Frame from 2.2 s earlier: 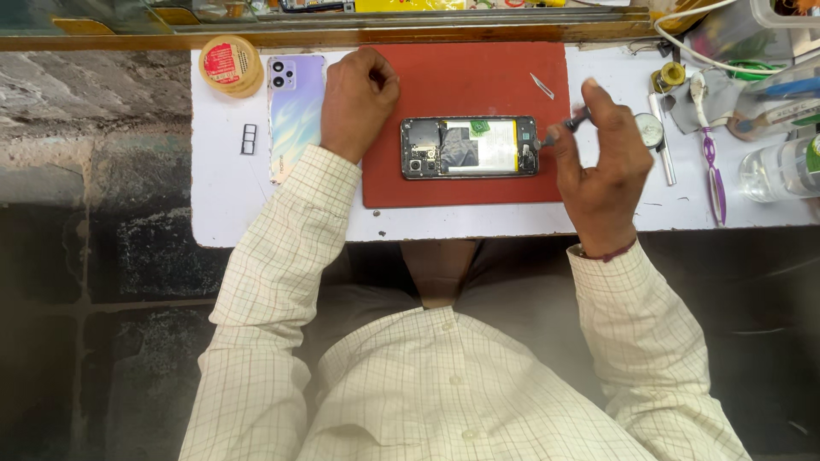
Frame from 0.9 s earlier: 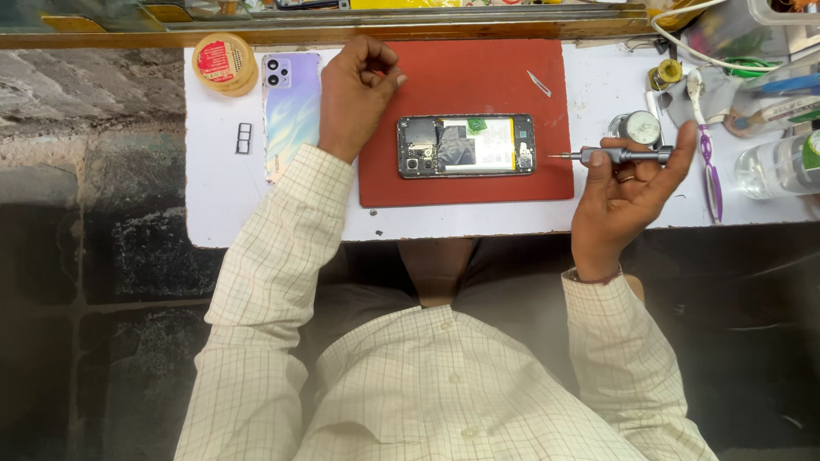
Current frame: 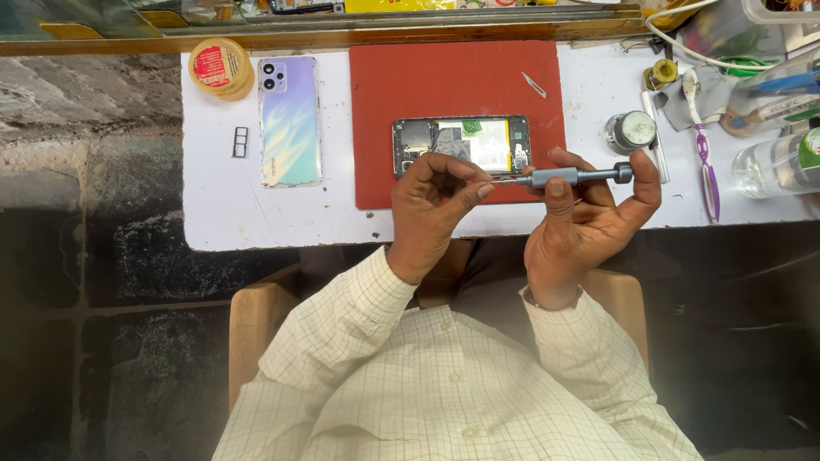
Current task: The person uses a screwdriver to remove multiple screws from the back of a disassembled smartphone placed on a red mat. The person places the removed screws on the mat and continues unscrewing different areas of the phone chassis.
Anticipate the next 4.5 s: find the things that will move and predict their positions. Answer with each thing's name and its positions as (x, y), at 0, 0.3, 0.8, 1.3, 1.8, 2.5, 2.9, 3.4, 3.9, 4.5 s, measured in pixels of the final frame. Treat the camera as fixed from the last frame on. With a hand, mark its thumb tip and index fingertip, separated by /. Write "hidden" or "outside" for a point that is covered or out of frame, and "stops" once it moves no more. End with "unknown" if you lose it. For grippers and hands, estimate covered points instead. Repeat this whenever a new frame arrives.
grey precision screwdriver: (561, 177) (560, 177) (556, 177) (554, 173) (553, 176) (551, 169) (586, 149) (586, 121) (581, 118) (560, 113)
left hand: (483, 185)/(466, 174) (480, 184)/(460, 173) (480, 184)/(463, 175) (487, 183)/(474, 176) (489, 188)/(473, 161) (487, 188)/(470, 160) (460, 169)/(445, 144) (398, 134)/(387, 125) stops
right hand: (552, 180)/(628, 163) (552, 180)/(627, 166) (545, 181)/(618, 160) (537, 182)/(617, 154) (537, 186)/(625, 158) (537, 178)/(615, 145) (565, 156)/(656, 128) (569, 128)/(641, 87) (564, 126)/(629, 87) (553, 123)/(593, 72)

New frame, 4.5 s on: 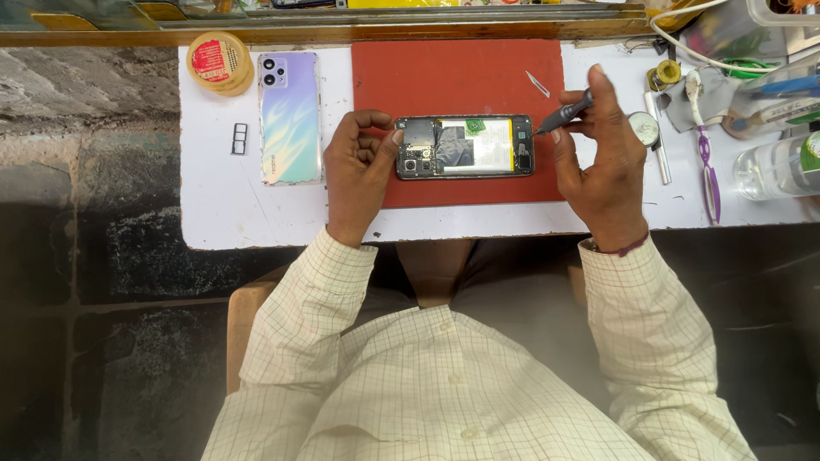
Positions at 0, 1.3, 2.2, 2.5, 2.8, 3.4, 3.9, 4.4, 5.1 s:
grey precision screwdriver: (565, 114) (559, 109) (567, 111) (584, 124) (578, 123) (595, 118) (593, 103) (603, 123) (608, 115)
left hand: (400, 134)/(390, 122) (400, 134)/(390, 122) (401, 133)/(392, 120) (401, 132)/(392, 121) (424, 135)/(412, 123) (529, 123)/(519, 108) (527, 124)/(518, 116) (529, 128)/(517, 115) (510, 153)/(502, 148)
right hand: (558, 123)/(599, 73) (550, 112)/(580, 61) (549, 121)/(593, 72) (561, 128)/(623, 96) (559, 130)/(611, 87) (562, 127)/(612, 83) (564, 116)/(597, 58) (567, 124)/(618, 85) (589, 122)/(599, 125)

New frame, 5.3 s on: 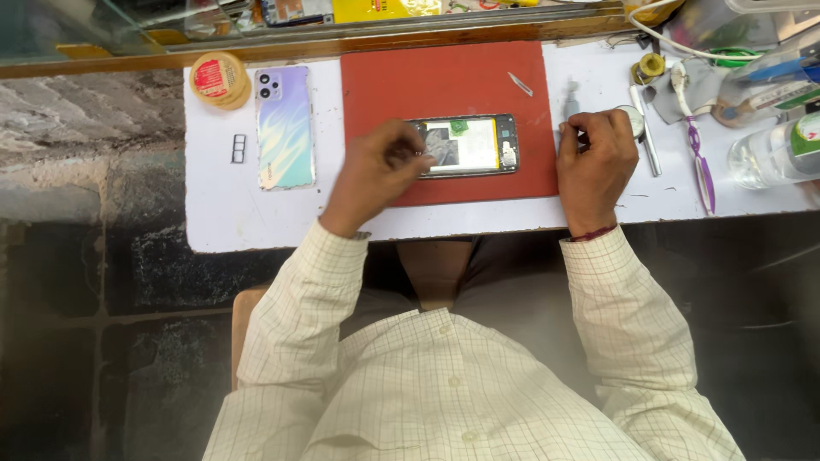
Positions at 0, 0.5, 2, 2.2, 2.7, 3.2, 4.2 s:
grey precision screwdriver: (573, 114) (567, 133) (541, 244) stops
opened black smartphone: (451, 146) (452, 145) (442, 149) (447, 149) (448, 142) (453, 132) (455, 130)
small metal scalpel blade: (520, 83) (520, 83) (500, 73) (501, 65) (504, 61) hidden hidden
left hand: (431, 162)/(419, 151) (418, 189)/(393, 122) (404, 176)/(374, 112) (409, 173)/(397, 133) (409, 166)/(395, 133) (414, 158)/(397, 131) (409, 150)/(402, 129)
right hand: (566, 125)/(573, 123) (551, 131)/(560, 125) (500, 74)/(515, 68) (500, 71)/(513, 61) (503, 61)/(510, 58) (452, 133)/(449, 130) (400, 145)/(403, 146)

